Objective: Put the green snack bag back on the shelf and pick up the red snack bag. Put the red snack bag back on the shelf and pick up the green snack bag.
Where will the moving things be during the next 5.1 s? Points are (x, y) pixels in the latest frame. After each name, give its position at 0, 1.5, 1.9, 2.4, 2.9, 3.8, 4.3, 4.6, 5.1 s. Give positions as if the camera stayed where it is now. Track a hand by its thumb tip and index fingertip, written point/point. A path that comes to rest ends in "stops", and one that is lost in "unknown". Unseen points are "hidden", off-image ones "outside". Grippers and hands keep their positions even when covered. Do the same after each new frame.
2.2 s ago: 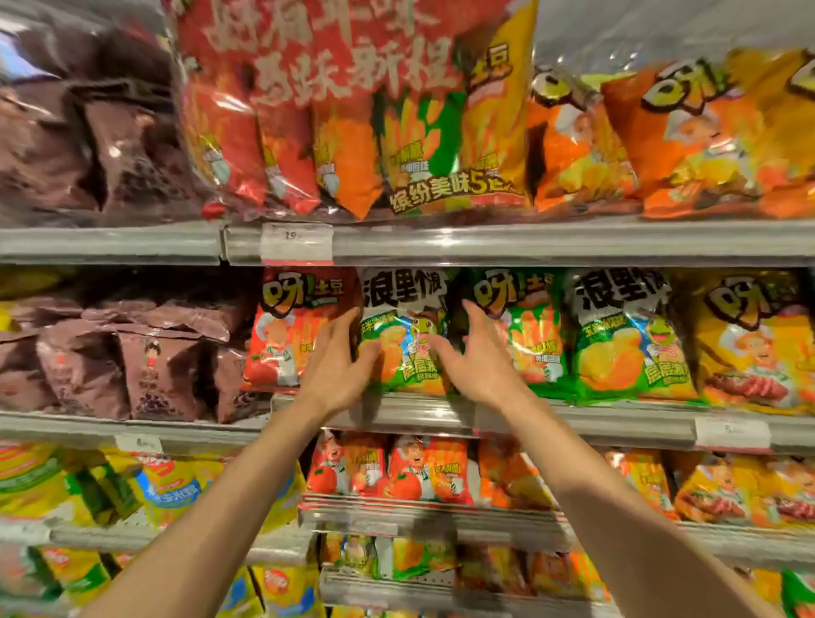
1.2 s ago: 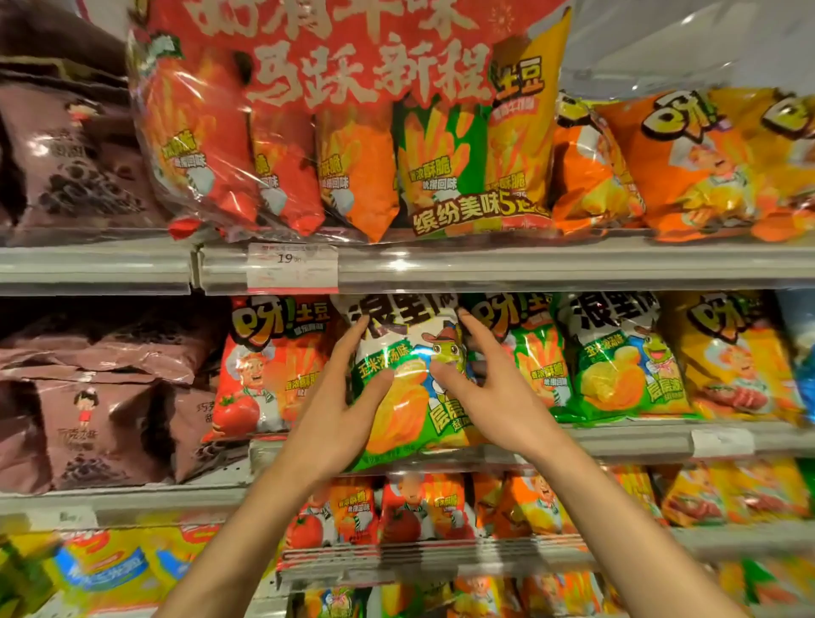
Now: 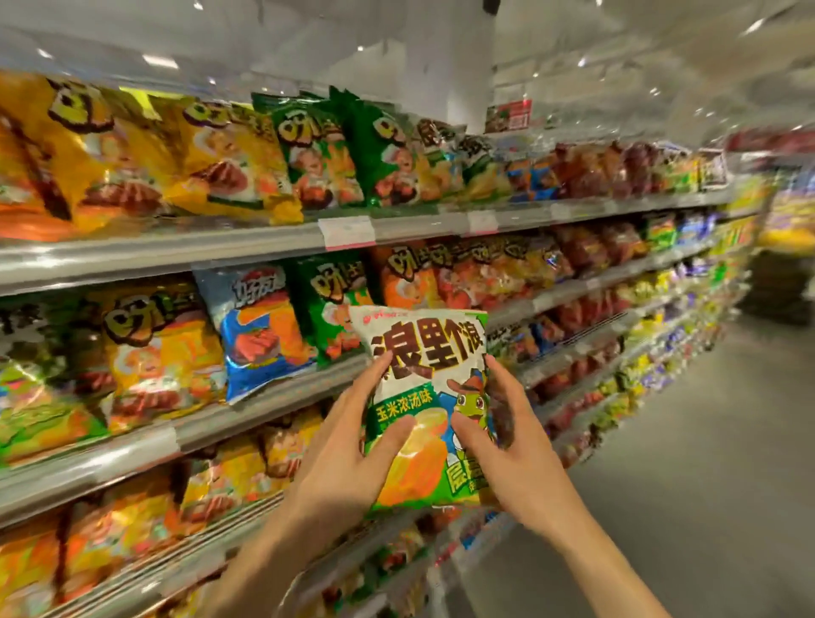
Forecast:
green and white snack bag: (427, 408) (526, 272) (508, 269) (498, 272) (499, 273) (481, 271) (502, 263) stops
red tomato snack bag: (446, 273) (446, 273) (440, 287) (441, 286) (473, 286) (520, 285) (511, 290) (511, 300) (473, 329)
left hand: (412, 415)/(389, 348) (519, 284)/(500, 256) (500, 281)/(482, 251) (490, 282)/(467, 255) (489, 284)/(471, 257) (461, 271)/(449, 251) (508, 276)/(486, 258) (551, 273)/(514, 257) (519, 310)/(489, 285)
right hand: (455, 414)/(488, 352) (520, 266)/(508, 254) (471, 272)/(475, 269) (469, 265)/(471, 258) (507, 254)/(501, 242) (555, 268)/(551, 257) (551, 273)/(549, 263) (554, 285)/(545, 271) (535, 304)/(495, 301)

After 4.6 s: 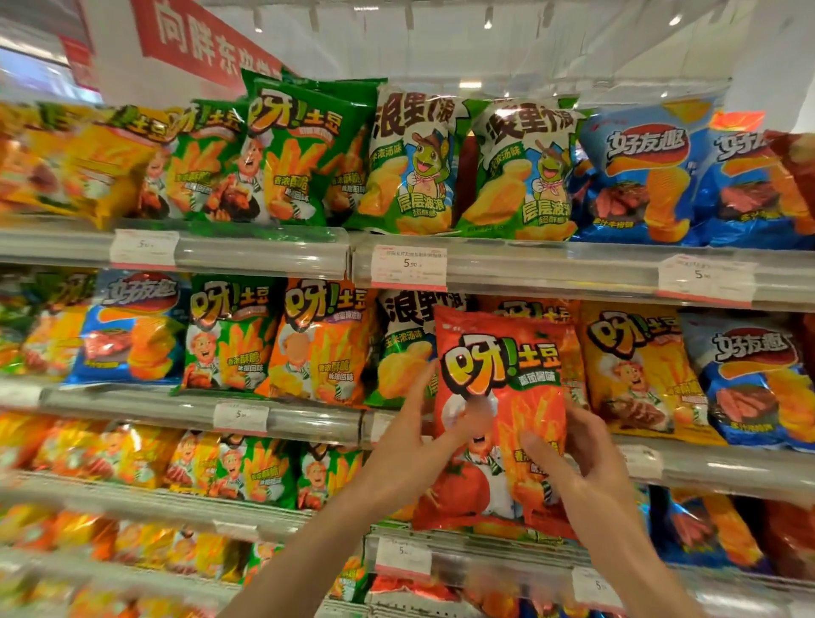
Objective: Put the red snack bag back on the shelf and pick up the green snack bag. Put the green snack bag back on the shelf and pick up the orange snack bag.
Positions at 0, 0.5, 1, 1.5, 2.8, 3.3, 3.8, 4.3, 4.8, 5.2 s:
red tomato snack bag: (499, 423) (339, 442) (26, 448) outside outside outside outside (57, 323) (43, 324) (32, 317)
left hand: (489, 413)/(444, 347) (295, 455)/(250, 382) outside outside outside outside outside outside outside outside
right hand: (525, 440)/(550, 402) (337, 461)/(376, 414) outside/(52, 418) outside outside/(41, 297) outside/(18, 288) outside/(2, 288) outside/(17, 309) outside/(9, 311) outside

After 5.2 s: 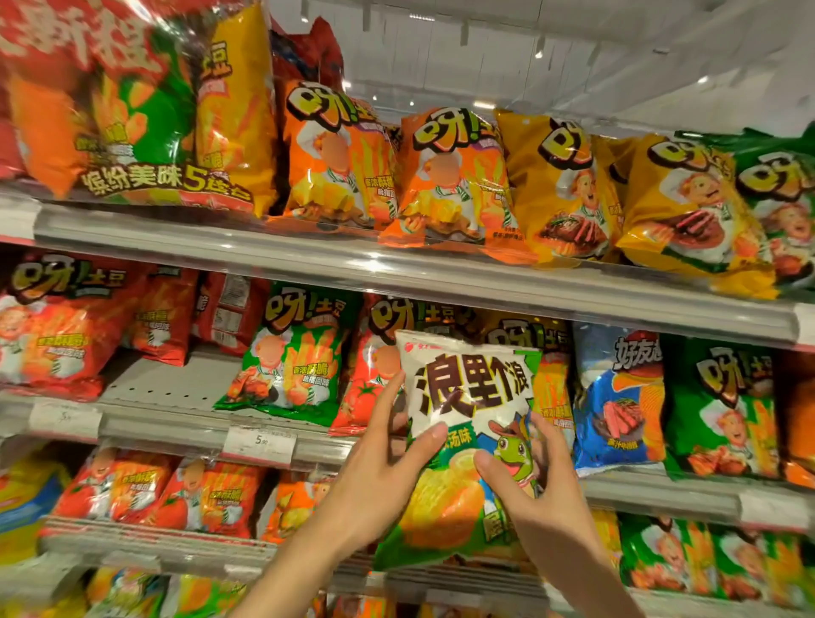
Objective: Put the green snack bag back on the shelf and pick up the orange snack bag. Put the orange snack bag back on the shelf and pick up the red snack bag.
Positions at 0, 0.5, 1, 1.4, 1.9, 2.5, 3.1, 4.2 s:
green and white snack bag: (461, 449) (504, 474) outside outside outside outside outside outside
left hand: (443, 430)/(407, 361) (478, 460)/(432, 385) outside/(763, 410) outside outside outside outside outside
right hand: (479, 456)/(522, 406) (515, 493)/(547, 424) outside outside outside outside outside outside

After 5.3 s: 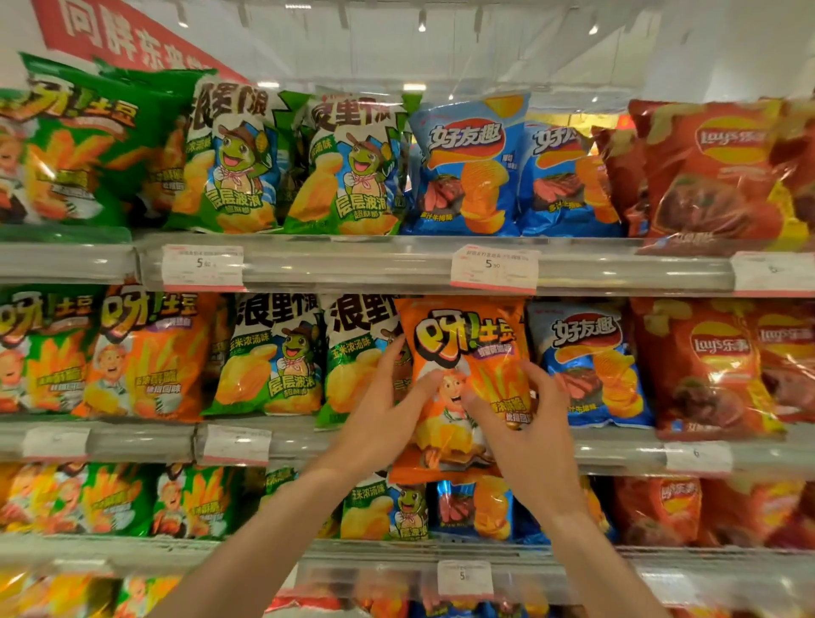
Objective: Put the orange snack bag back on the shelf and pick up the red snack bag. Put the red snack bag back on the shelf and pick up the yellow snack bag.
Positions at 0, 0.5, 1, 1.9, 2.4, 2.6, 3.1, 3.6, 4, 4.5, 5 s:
orange snack bag: (465, 386) (332, 442) outside outside outside outside outside outside outside outside outside
left hand: (441, 370)/(405, 327) (320, 426)/(283, 365) outside outside outside outside outside outside outside outside outside
right hand: (468, 394)/(516, 356) (335, 461)/(400, 382) outside outside outside outside outside outside outside outside outside

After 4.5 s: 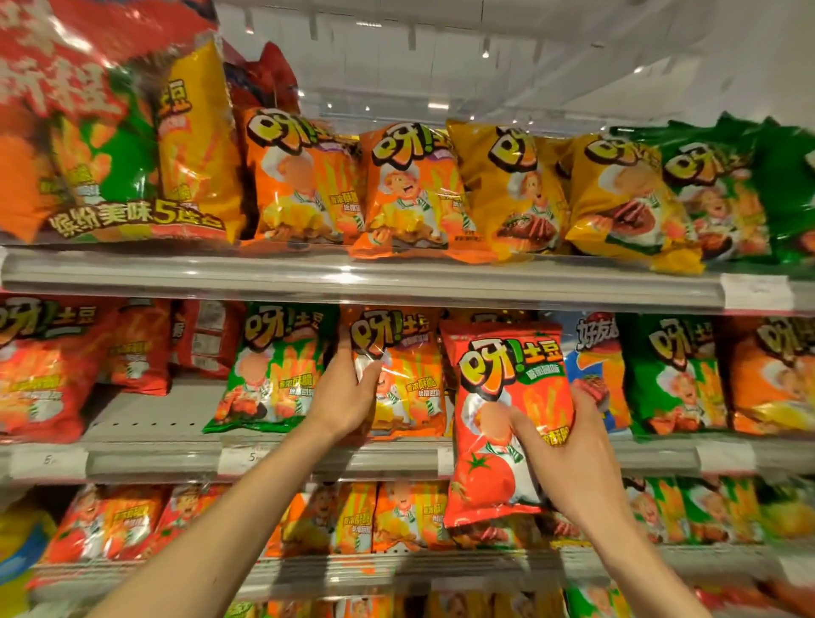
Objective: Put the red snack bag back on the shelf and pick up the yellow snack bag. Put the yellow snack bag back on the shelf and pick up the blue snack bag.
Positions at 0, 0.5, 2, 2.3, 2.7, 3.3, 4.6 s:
red tomato snack bag: (509, 420) (450, 422) outside outside outside outside outside
orange snack bag: (397, 372) (380, 355) stops
left hand: (380, 359)/(344, 327) (442, 422)/(405, 350) outside outside outside outside outside
right hand: (509, 408)/(549, 389) (461, 410)/(491, 387) outside outside outside outside outside

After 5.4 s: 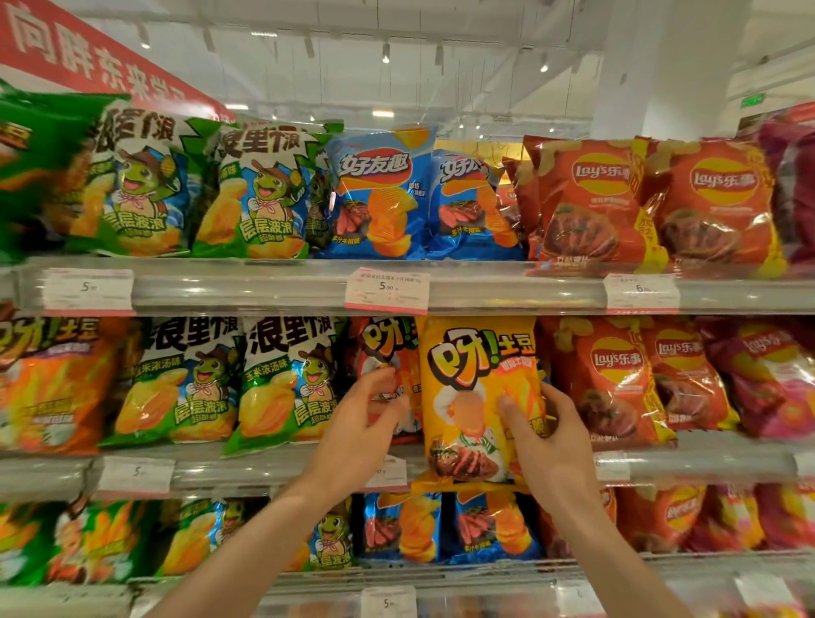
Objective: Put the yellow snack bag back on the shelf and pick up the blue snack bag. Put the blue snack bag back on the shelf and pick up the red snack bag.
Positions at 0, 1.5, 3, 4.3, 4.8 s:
yellow snack bag: (481, 401) outside outside outside outside
left hand: (405, 395)/(398, 365) outside outside outside outside
right hand: (507, 395)/(535, 376) outside outside outside outside

